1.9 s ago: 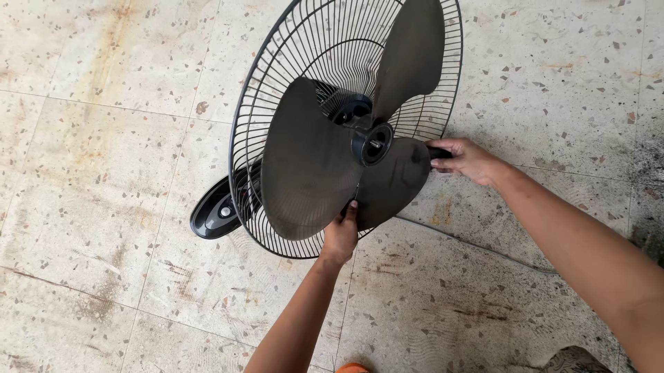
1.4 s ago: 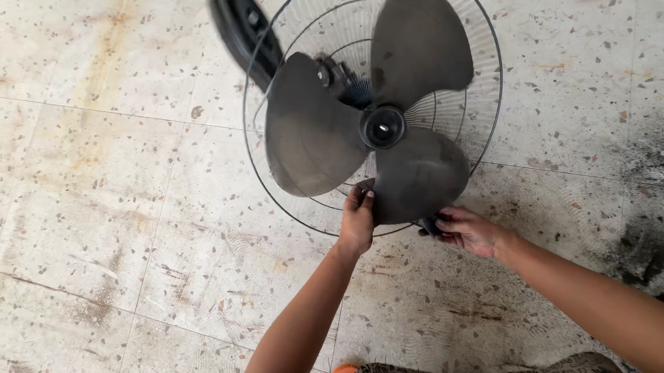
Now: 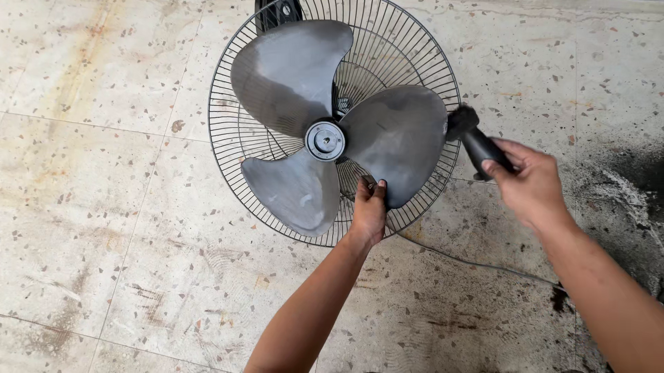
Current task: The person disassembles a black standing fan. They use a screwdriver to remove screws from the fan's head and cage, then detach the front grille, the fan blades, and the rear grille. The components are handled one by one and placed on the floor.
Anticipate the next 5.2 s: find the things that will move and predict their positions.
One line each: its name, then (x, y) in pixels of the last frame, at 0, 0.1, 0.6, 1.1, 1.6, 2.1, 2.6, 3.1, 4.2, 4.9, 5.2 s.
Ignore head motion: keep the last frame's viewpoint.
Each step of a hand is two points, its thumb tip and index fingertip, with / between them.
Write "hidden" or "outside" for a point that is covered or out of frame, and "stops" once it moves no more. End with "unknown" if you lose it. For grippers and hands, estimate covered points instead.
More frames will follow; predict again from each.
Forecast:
black fan with three blades and rear wire grille: (328, 135) (327, 141) (314, 152) (313, 151) (316, 149) (320, 149) (317, 152) (316, 150) (321, 151) (317, 152) (315, 152)
black hand brush: (481, 147) (470, 166) (447, 192) (421, 227) (380, 133) (373, 170) (380, 184) (377, 197) hidden (383, 228) (376, 214)
left hand: (382, 184)/(378, 175) (384, 183)/(383, 175) (360, 180)/(359, 176) (385, 134)/(326, 180) (390, 166)/(323, 181) (376, 184)/(310, 177) (369, 203)/(301, 176) (361, 206)/(297, 171) (362, 210)/(300, 169) (357, 213)/(297, 169) (355, 212)/(295, 169)
right hand: (484, 174)/(483, 152) (469, 181)/(467, 159) (453, 208)/(449, 183) (437, 238)/(427, 218) (404, 142)/(393, 127) (369, 180)/(363, 165) (380, 195)/(374, 180) (373, 209)/(368, 190) (364, 206)/(356, 196) (389, 224)/(381, 219) (379, 215)/(376, 210)

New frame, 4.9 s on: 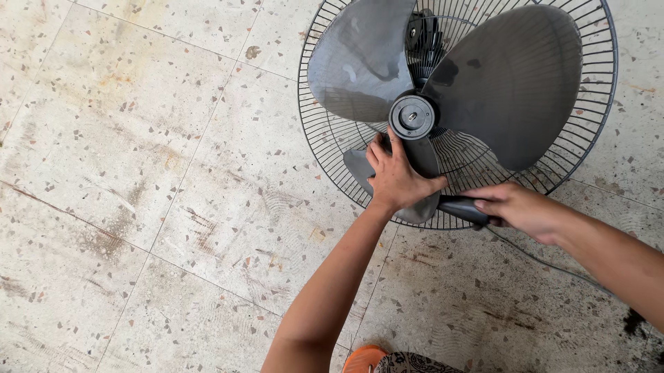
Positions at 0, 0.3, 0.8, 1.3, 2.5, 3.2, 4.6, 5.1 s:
black hand brush: (462, 208) (457, 192) hidden hidden (410, 224) (374, 190) (400, 162) (430, 114)
left hand: (446, 186)/(386, 125) (443, 185)/(383, 125) (357, 150)/(353, 146) (368, 163)/(368, 160) (363, 182)/(364, 188) (343, 175)/(366, 176) (347, 174)/(377, 176) (317, 140)/(325, 145)
right hand: (472, 205)/(459, 198) (463, 193)/(457, 188) (420, 194)/(411, 191) (431, 195)/(422, 194) (413, 240)/(408, 233) (394, 215)/(376, 196) (420, 196)/(406, 172) (439, 148)/(436, 122)

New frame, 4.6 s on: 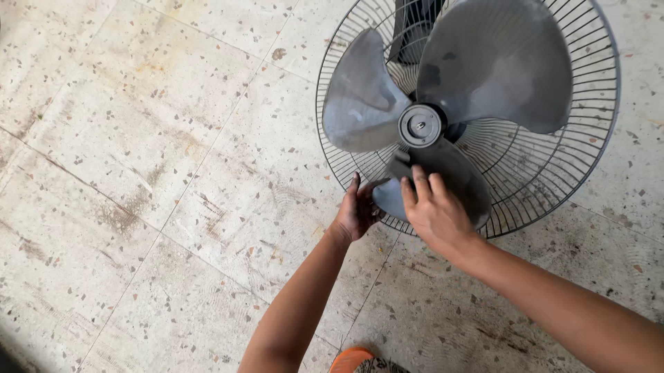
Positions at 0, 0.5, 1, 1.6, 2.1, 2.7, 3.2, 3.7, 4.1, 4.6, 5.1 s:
black hand brush: (407, 169) (431, 125) (380, 160) (377, 174) (417, 207) (426, 185) (435, 194) (430, 220) (432, 226) (435, 234) (438, 243)
left hand: (355, 177)/(384, 182) (329, 141)/(337, 147) (341, 171)/(340, 167) (309, 166)/(345, 162) (358, 176)/(354, 170) (374, 187)/(364, 174) (372, 187)/(361, 175) (363, 184)/(365, 176) (362, 180)/(366, 182) (357, 185)/(364, 188) (367, 173)/(373, 177)
right hand: (423, 204)/(412, 180) (445, 157)/(444, 132) (405, 197)/(393, 175) (395, 207)/(381, 185) (439, 233)/(437, 211) (429, 177)/(424, 165) (449, 203)/(442, 192) (434, 213)/(425, 201) (420, 199)/(412, 197) (395, 174)/(377, 183) (444, 219)/(433, 224)

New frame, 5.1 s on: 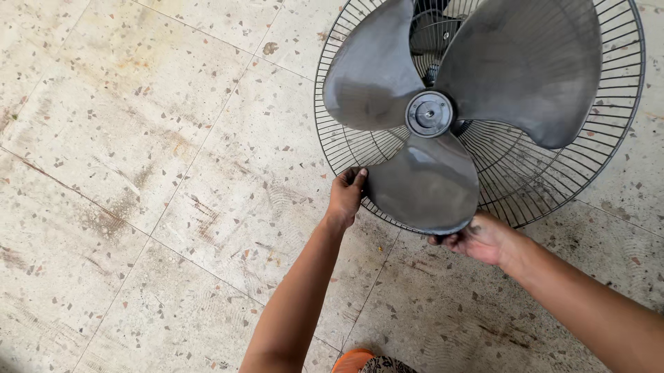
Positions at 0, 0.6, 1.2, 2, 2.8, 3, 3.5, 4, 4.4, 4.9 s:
black fan with three blades and rear wire grille: (435, 108) (413, 108) (421, 108) (426, 107) outside hidden hidden hidden hidden hidden
black hand brush: (442, 238) (474, 213) (476, 269) (539, 273) stops
left hand: (365, 168)/(371, 171) (345, 171)/(342, 170) (316, 168)/(372, 155) (334, 194)/(341, 192) (314, 366)/(362, 236) unknown
right hand: (444, 213)/(433, 219) (502, 244)/(493, 220) (490, 271)/(483, 266) (556, 126)/(565, 100) unknown

